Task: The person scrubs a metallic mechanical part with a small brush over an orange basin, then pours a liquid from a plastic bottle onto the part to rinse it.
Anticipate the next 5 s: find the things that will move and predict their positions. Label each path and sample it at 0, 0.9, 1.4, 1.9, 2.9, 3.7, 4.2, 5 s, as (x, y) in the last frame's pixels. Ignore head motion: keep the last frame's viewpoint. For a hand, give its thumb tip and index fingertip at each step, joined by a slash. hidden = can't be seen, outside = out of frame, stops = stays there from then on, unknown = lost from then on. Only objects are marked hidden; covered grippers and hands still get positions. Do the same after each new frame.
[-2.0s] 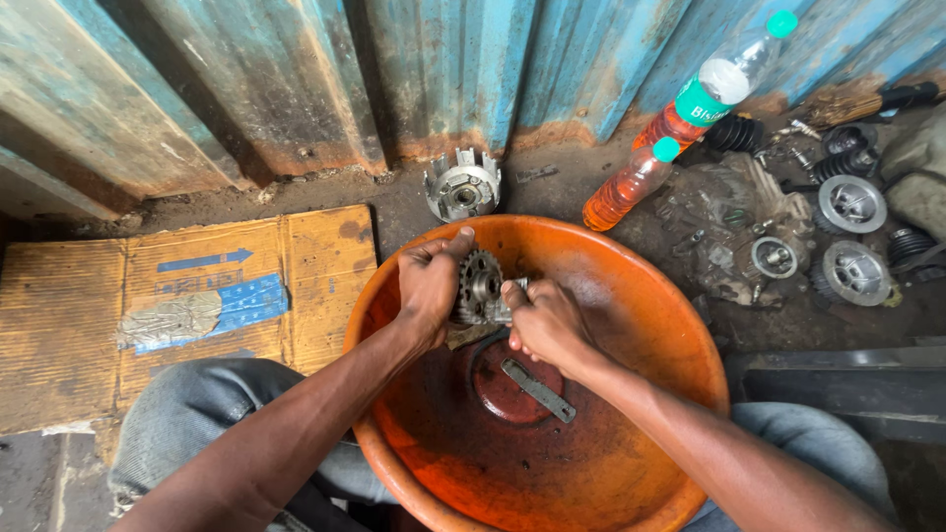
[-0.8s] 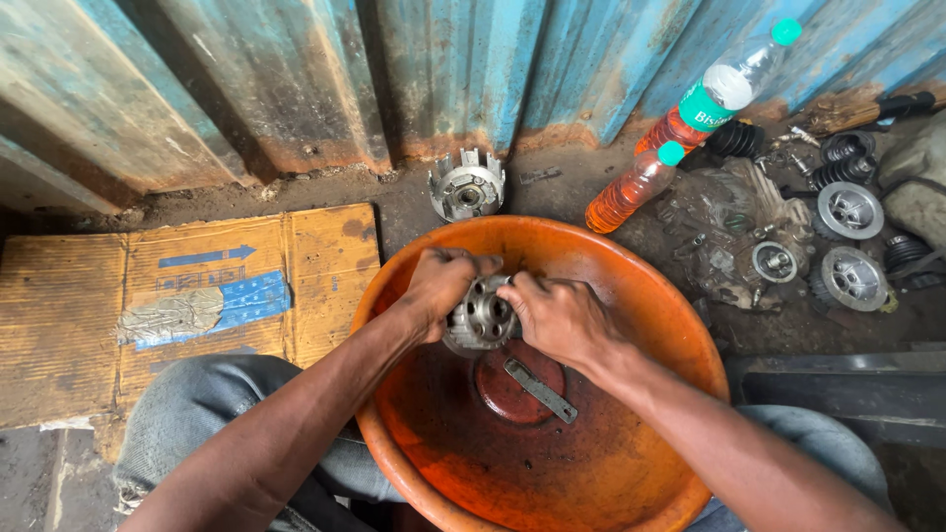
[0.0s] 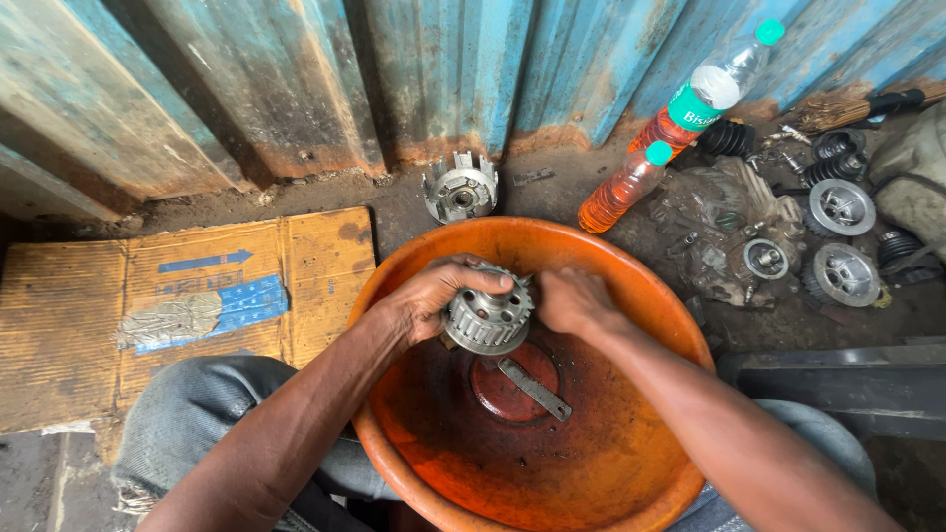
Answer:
ribbed metal clutch hub: (488, 312) (474, 275) (484, 283) (476, 282) (486, 306) (498, 288) (497, 293) (487, 308)
small grey scrubbing brush: (529, 284) (535, 267) (552, 266) (515, 311) (492, 272) (482, 298) (476, 315) hidden
left hand: (503, 282)/(507, 276) (455, 250)/(478, 270) (467, 222)/(506, 273) (459, 236)/(494, 255) (484, 263)/(510, 275) (498, 266)/(522, 278) (487, 263)/(517, 276) (495, 260)/(518, 282)
right hand: (541, 300)/(545, 291) (537, 277)/(533, 283) (558, 272)/(553, 272) (531, 314)/(547, 320) (478, 288)/(487, 270) (483, 304)/(490, 276) (481, 308)/(488, 280) (479, 314)/(488, 289)

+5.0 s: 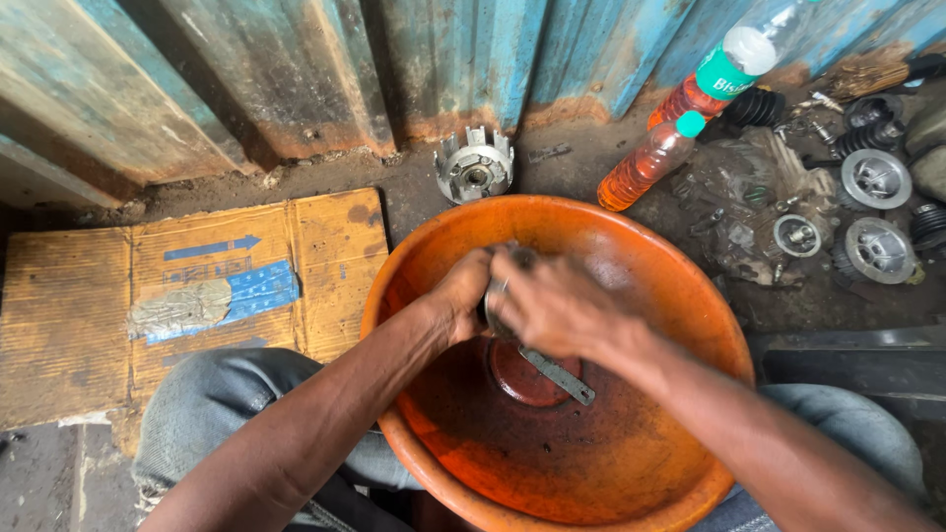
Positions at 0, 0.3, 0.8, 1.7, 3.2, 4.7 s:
ribbed metal clutch hub: (501, 293) (506, 295) (507, 278) (493, 287) (501, 270) (495, 272)
small grey scrubbing brush: hidden hidden hidden (499, 248) (477, 281) (488, 313)
left hand: (509, 243)/(533, 266) (507, 243)/(537, 264) (497, 218)/(526, 252) (486, 246)/(517, 255) (487, 240)/(511, 253) (481, 222)/(515, 246)
right hand: (495, 299)/(503, 273) (502, 279)/(516, 262) (570, 297)/(573, 289) (492, 268)/(509, 257) (481, 297)/(491, 286) (490, 326)/(498, 307)

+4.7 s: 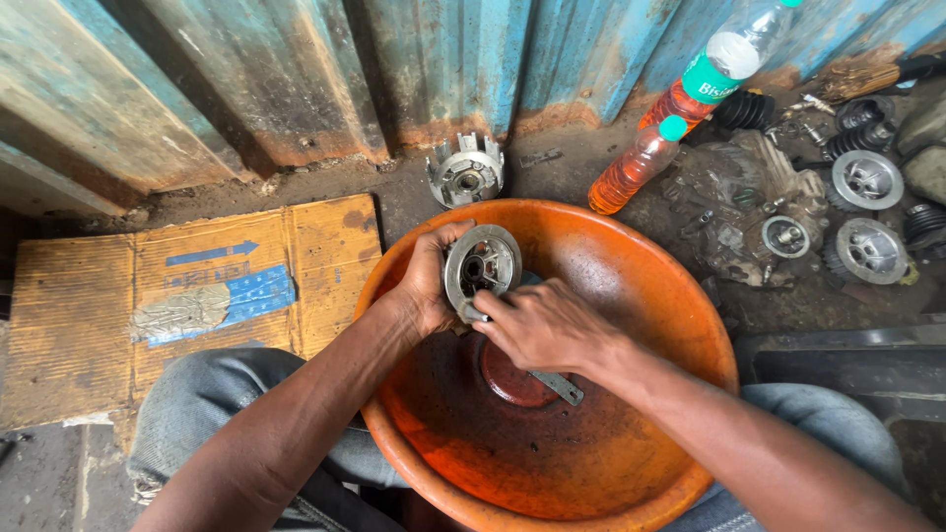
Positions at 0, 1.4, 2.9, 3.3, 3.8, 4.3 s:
small grey scrubbing brush: (473, 310) (466, 317) (506, 294) (504, 281) (512, 243) (524, 298)
right hand: (475, 324)/(484, 305) (488, 323)/(495, 319) (523, 298)/(520, 288) (508, 286)/(521, 282) (517, 256)/(529, 243) (526, 302)/(546, 302)

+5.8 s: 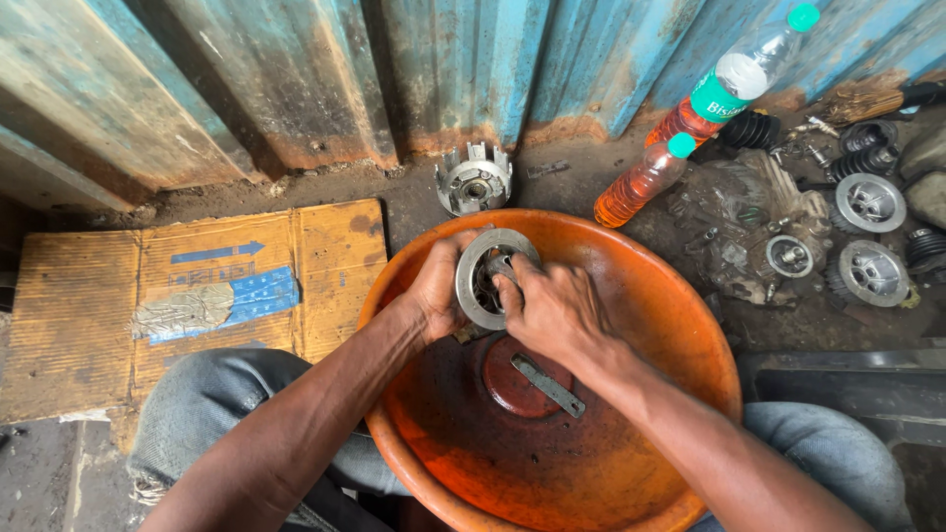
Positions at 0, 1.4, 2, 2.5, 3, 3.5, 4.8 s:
ribbed metal clutch hub: (492, 276) (497, 296) (491, 279) (484, 280) (492, 279) stops
small grey scrubbing brush: (501, 267) (492, 310) (558, 272) (559, 293) (529, 294) (499, 294) (554, 277)
left hand: (479, 232)/(509, 246) (494, 247)/(521, 266) (481, 232)/(509, 269) (462, 227)/(499, 253) (501, 241)/(508, 266) (499, 236)/(513, 265) (488, 244)/(508, 263)
right hand: (501, 281)/(517, 279) (492, 320)/(500, 313) (552, 277)/(559, 268) (554, 301)/(565, 281) (502, 311)/(511, 307) (512, 307)/(515, 302) (551, 291)/(561, 289)

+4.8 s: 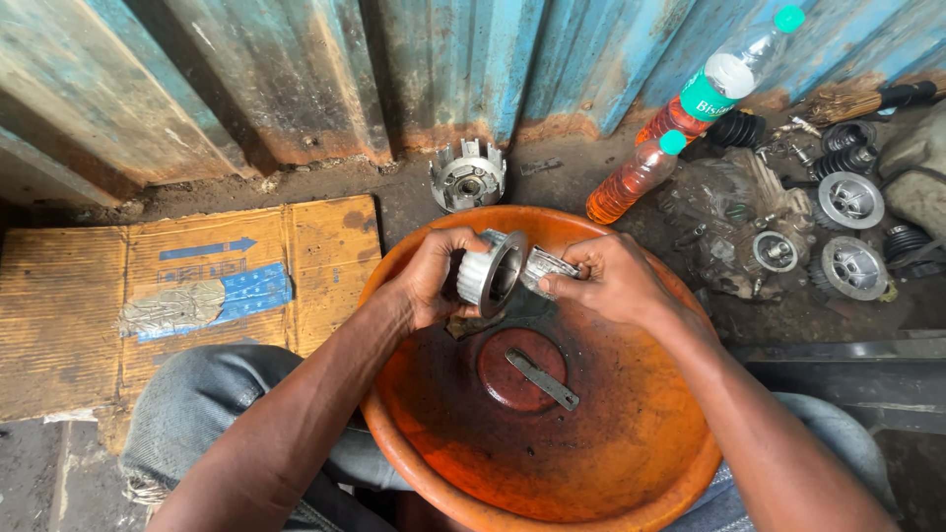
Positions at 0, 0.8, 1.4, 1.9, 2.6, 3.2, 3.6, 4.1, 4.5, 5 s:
ribbed metal clutch hub: (491, 275) (483, 264) (477, 265) (471, 258) (484, 259) (485, 264) (483, 262) (479, 270) (475, 265) (471, 260)
small grey scrubbing brush: (547, 270) (502, 282) (557, 274) (546, 279) (534, 285) (495, 281) (512, 272) (531, 262) (545, 254) (531, 288)
flat metal strip: (541, 380) (541, 380) (541, 380) (499, 312) (541, 326) stops
left hand: (482, 238)/(501, 257) (483, 222)/(502, 239) (463, 211)/(495, 236) (449, 211)/(488, 227) (460, 221)/(495, 227) (482, 230)/(496, 241) (487, 223)/(500, 244) (484, 222)/(499, 251) (450, 232)/(490, 234) (459, 217)/(483, 236)
right hand: (544, 285)/(554, 282) (494, 295)/(499, 289) (535, 298)/(538, 276) (503, 331)/(510, 299) (531, 294)/(538, 270) (485, 284)/(491, 262) (513, 299)/(501, 275) (508, 301)/(493, 284) (553, 271)/(556, 248) (536, 298)/(536, 262)

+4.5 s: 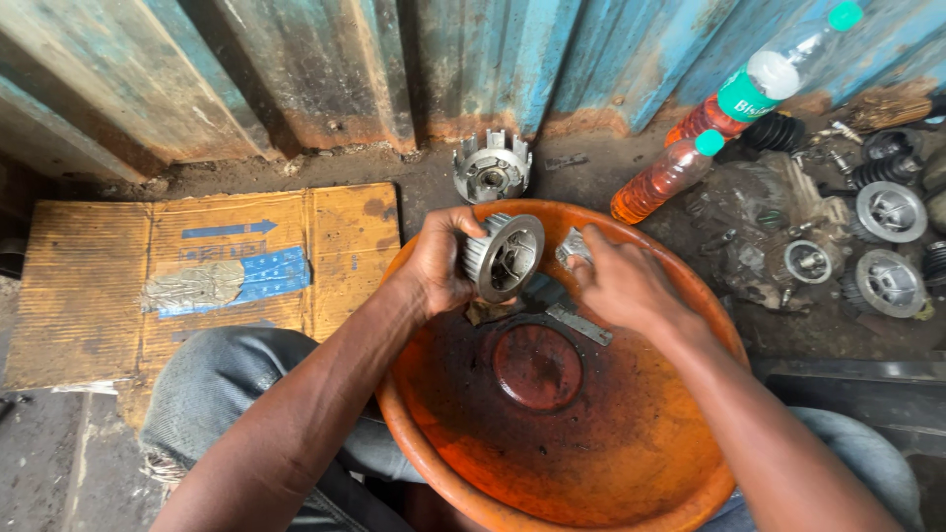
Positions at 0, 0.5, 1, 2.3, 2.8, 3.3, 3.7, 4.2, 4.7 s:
small grey scrubbing brush: (573, 250) (557, 284) (516, 281) (576, 245) (517, 272) (512, 272) (523, 273) (551, 255) (543, 275)
left hand: (481, 222)/(521, 227) (491, 207)/(513, 228) (508, 224)/(526, 245) (482, 213)/(516, 229) (491, 210)/(518, 231) (503, 200)/(524, 234) (498, 203)/(519, 225) (471, 205)/(514, 225) (483, 190)/(517, 220)
right hand: (581, 267)/(585, 244) (562, 294)/(564, 257) (503, 291)/(505, 267) (570, 258)/(582, 235) (500, 281)/(505, 279) (518, 277)/(525, 265) (509, 277)/(515, 288) (554, 270)/(557, 264) (551, 278)/(554, 273)

